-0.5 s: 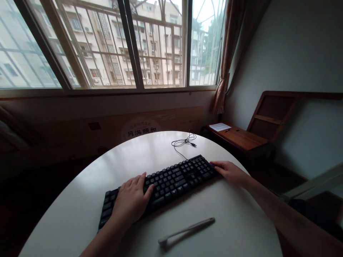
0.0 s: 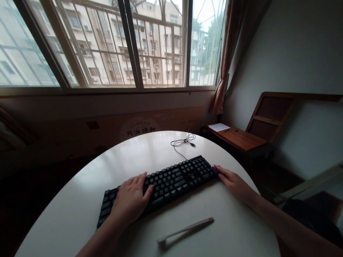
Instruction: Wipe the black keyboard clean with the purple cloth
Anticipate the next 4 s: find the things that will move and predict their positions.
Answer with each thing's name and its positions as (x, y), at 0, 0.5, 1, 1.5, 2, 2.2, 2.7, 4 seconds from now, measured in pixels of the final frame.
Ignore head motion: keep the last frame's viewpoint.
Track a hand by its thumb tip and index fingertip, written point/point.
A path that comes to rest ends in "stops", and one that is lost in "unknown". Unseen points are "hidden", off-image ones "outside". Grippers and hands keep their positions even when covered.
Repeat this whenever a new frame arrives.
purple cloth: (216, 171) (207, 161) (222, 178) (223, 186) (216, 175) (214, 176) (216, 174) (210, 188)
right hand: (218, 175)/(213, 165) (207, 161)/(202, 155) (225, 182)/(217, 172) (222, 182)/(218, 184) (211, 178)/(213, 168) (208, 179)/(213, 169) (213, 177)/(213, 171) (205, 189)/(208, 185)

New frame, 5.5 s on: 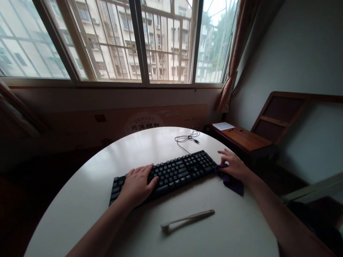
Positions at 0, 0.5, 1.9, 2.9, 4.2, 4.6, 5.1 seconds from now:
purple cloth: (229, 179) (216, 182) (195, 191) (159, 215) (208, 181) (187, 158) (135, 179)
left hand: (156, 177)/(153, 165) (153, 173)/(149, 163) (140, 172)/(142, 175) (142, 173)/(142, 175) (139, 171)/(141, 174) (186, 204)/(188, 189) (179, 196)/(179, 181)
right hand: (218, 169)/(222, 168) (210, 177)/(209, 177) (188, 188)/(190, 184) (132, 216)/(136, 208) (201, 165)/(202, 164) (173, 145)/(174, 144) (115, 179)/(117, 178)

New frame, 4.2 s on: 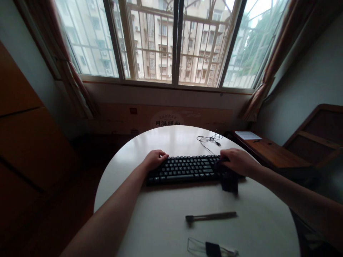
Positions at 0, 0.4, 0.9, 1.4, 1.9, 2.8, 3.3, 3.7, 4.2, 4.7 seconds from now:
purple cloth: (228, 177) (210, 153) (164, 160) (147, 181) (225, 145) (212, 163) (218, 154) (189, 164) (166, 161) (164, 167)
left hand: (167, 155)/(167, 158) (208, 187)/(210, 177) (199, 183)/(200, 171) (196, 181)/(199, 175) (180, 161)/(178, 156) (164, 147)/(161, 153) (156, 148)/(150, 156) (153, 155)/(148, 159) (154, 168)/(146, 169) (153, 172)/(145, 171)
right hand: (222, 162)/(224, 161) (199, 139)/(200, 138) (150, 157)/(150, 157) (148, 183)/(146, 184) (219, 133)/(219, 131) (208, 161)/(206, 162) (211, 146)/(210, 145) (171, 154)/(167, 156) (158, 151)/(156, 150) (152, 160)/(152, 164)

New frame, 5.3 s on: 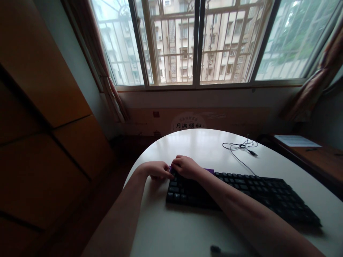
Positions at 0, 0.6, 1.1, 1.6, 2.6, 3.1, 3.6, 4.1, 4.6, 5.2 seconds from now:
purple cloth: (185, 178) (184, 176) (176, 170) (175, 170) (174, 170) (174, 169) (174, 169) (174, 170) (173, 169) (200, 175)
left hand: (173, 181)/(165, 177) (174, 181)/(165, 177) (174, 180)/(165, 176) (174, 180)/(165, 176) (174, 180)/(166, 177) (174, 180)/(166, 177) (173, 180)/(167, 178) (174, 180)/(166, 177) (174, 180)/(166, 177) (178, 168)/(168, 169)
right hand: (173, 166)/(172, 169) (176, 165)/(176, 170) (178, 171)/(174, 168) (178, 170)/(174, 168) (173, 171)/(174, 169) (173, 169)/(173, 168) (173, 170)/(172, 168) (174, 167)/(175, 168) (175, 170)/(170, 170) (185, 166)/(184, 167)

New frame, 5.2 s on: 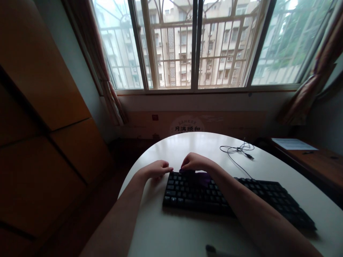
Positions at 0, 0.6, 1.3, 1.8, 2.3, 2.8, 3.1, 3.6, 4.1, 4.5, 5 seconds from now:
purple cloth: (197, 179) (197, 182) (195, 183) (197, 182) (198, 182) (194, 176) (195, 176) (190, 162) (185, 165) (183, 162) (196, 167)
left hand: (175, 171)/(166, 173) (176, 172)/(167, 175) (175, 172)/(167, 174) (176, 172)/(167, 174) (175, 172)/(166, 174) (175, 172)/(167, 174) (176, 173)/(168, 175) (176, 158)/(175, 160) (179, 153)/(178, 151) (176, 152)/(175, 151) (182, 155)/(181, 156)
right hand: (183, 170)/(182, 170) (181, 175)/(177, 173) (180, 175)/(175, 174) (181, 175)/(176, 174) (181, 171)/(178, 173) (178, 164)/(174, 163) (183, 167)/(179, 168) (187, 147)/(185, 147) (182, 146)/(181, 147) (187, 147)/(185, 150) (195, 151)/(194, 147)

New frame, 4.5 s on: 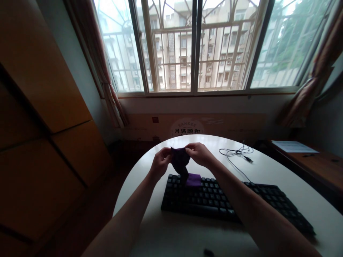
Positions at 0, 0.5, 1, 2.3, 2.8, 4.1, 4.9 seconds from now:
purple cloth: (182, 165) (194, 170) (194, 187) (188, 193) (188, 193) (191, 190) (192, 191)
left hand: (175, 155)/(174, 154) (180, 158)/(180, 159) (171, 162)/(171, 167) (173, 176)/(171, 177) stops
right hand: (186, 150)/(184, 153) (193, 155)/(192, 150) (183, 176)/(178, 176) (172, 173)/(174, 174) (173, 176)/(175, 174) (180, 176)/(177, 179) (180, 175)/(177, 176)

